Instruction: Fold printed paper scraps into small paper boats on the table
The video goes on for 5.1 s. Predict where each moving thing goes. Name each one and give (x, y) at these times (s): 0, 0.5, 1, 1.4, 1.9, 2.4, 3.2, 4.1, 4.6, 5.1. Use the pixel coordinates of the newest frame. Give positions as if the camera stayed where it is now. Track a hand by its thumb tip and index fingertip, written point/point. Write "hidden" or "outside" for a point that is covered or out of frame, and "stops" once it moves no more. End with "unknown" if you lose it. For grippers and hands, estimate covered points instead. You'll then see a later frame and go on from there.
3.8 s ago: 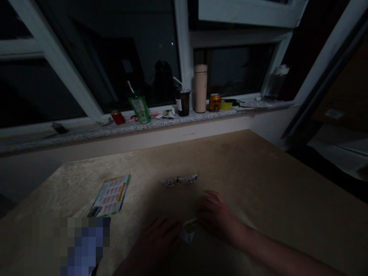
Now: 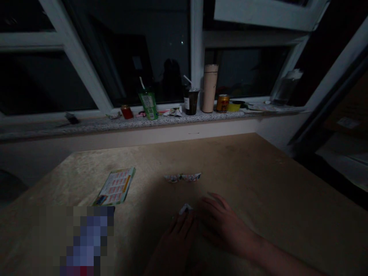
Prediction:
folded printed paper scrap: (186, 209) (187, 210) (187, 213) (185, 213) (186, 213) (185, 215) (185, 215) (186, 217) stops
left hand: (198, 264)/(199, 220) (199, 267)/(201, 221) (172, 221)/(171, 215) (174, 221)/(172, 217) (174, 222)/(172, 220) (175, 222)/(174, 221) (173, 217)/(174, 219) (173, 220)/(175, 218) (176, 224)/(176, 225) (172, 220)/(176, 220)
right hand: (204, 229)/(195, 217) (205, 230)/(199, 223) (206, 225)/(198, 222) (198, 225)/(189, 223) (200, 216)/(196, 211) (197, 217)/(194, 215) (197, 218)/(197, 219) (195, 221)/(196, 223) stops

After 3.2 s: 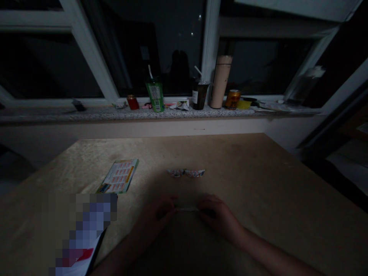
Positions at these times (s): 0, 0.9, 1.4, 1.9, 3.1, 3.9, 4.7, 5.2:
left hand: (174, 211)/(174, 212) (174, 213)/(176, 211) (176, 218)/(176, 218) (173, 213)/(177, 214) (177, 213)/(179, 213) (178, 215)/(181, 207) (174, 222)/(180, 210) (175, 220)/(180, 220)
right hand: (198, 214)/(197, 214) (195, 217)/(197, 218) (196, 217)/(198, 219) (196, 217)/(197, 220) (197, 214)/(197, 215) (201, 214)/(193, 209) (187, 240)/(181, 217) (189, 245)/(179, 219)

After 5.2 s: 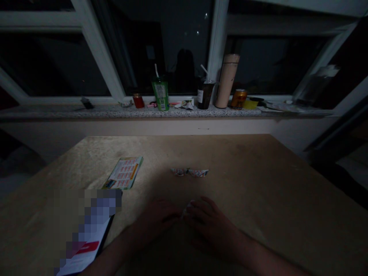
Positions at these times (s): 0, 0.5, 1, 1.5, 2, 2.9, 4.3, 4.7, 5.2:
folded printed paper scrap: (187, 209) (187, 208) (187, 209) (187, 209) (189, 209) (189, 208) (194, 206) stops
left hand: (178, 218)/(183, 219) (174, 229)/(185, 228) (171, 239)/(179, 222) (185, 249)/(182, 220) (184, 247)/(183, 219) (186, 244)/(186, 217) (197, 257)/(204, 215) (200, 260)/(203, 214) (187, 223)/(196, 207)
right hand: (192, 243)/(181, 217) (191, 244)/(183, 215) (188, 246)/(181, 215) (190, 241)/(181, 215) (190, 235)/(181, 214) (194, 229)/(186, 210) (212, 222)/(202, 210) (205, 228)/(198, 213) (203, 228)/(199, 214)

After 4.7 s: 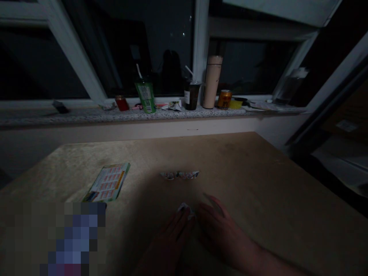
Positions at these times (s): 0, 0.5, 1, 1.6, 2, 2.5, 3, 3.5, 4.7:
left hand: (194, 267)/(195, 218) (179, 230)/(188, 211) (188, 220)/(192, 210) (187, 221)/(194, 207) (187, 222)/(190, 207) (188, 219)/(189, 206) (185, 211)/(188, 202) (180, 210)/(184, 214) (182, 211)/(184, 194)
right hand: (198, 233)/(190, 218) (196, 232)/(191, 218) (198, 220)/(199, 221) (191, 213)/(190, 209) (188, 218)/(183, 209) (188, 216)/(183, 206) (191, 209)/(181, 206) (188, 220)/(181, 204) (190, 213)/(179, 204)

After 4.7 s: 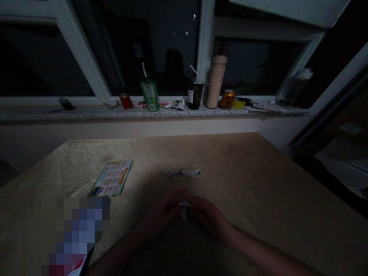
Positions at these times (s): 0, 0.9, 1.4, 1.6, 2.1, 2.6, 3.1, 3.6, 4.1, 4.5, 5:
folded printed paper scrap: (185, 210) (187, 205) (190, 212) (189, 212) (190, 214) (187, 209) (186, 208) (187, 213) (188, 209) (190, 207) (193, 207)
left hand: (184, 208)/(186, 191) (191, 218)/(191, 210) (192, 225)/(188, 224) (192, 224)/(187, 226) (195, 224)/(190, 228) (191, 222)/(187, 222) (191, 213)/(184, 222) (186, 205)/(186, 220) (185, 202)/(187, 217) (186, 204)/(186, 219) (186, 206)/(184, 226)
right hand: (192, 210)/(181, 201) (194, 212)/(188, 194) (191, 203)/(191, 210) (191, 203)/(191, 211) (191, 202)/(192, 213) (190, 204)/(194, 215) (190, 206)/(194, 219) (190, 210)/(192, 223) (191, 206)/(198, 219) (187, 221)/(188, 225) (192, 212)/(194, 223)

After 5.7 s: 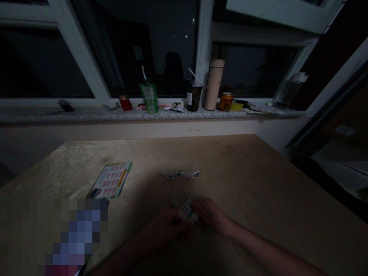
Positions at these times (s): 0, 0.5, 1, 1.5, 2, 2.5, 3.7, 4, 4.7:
folded printed paper scrap: (187, 212) (191, 208) (191, 214) (188, 219) (186, 219) stops
left hand: (191, 224)/(188, 237) (189, 228)/(188, 239) (184, 210)/(188, 206) (181, 215)/(188, 208) (178, 217)/(189, 206) (179, 221)/(190, 205) (184, 227)/(190, 211) (182, 225)/(184, 215) (182, 222)/(180, 220)
right hand: (190, 204)/(196, 220) (194, 197)/(195, 215) (192, 204)/(196, 221) (188, 211)/(192, 211) (186, 228)/(187, 224) (186, 234)/(188, 227) (188, 235)/(189, 227) (188, 231)/(189, 228) (187, 222)/(189, 222)

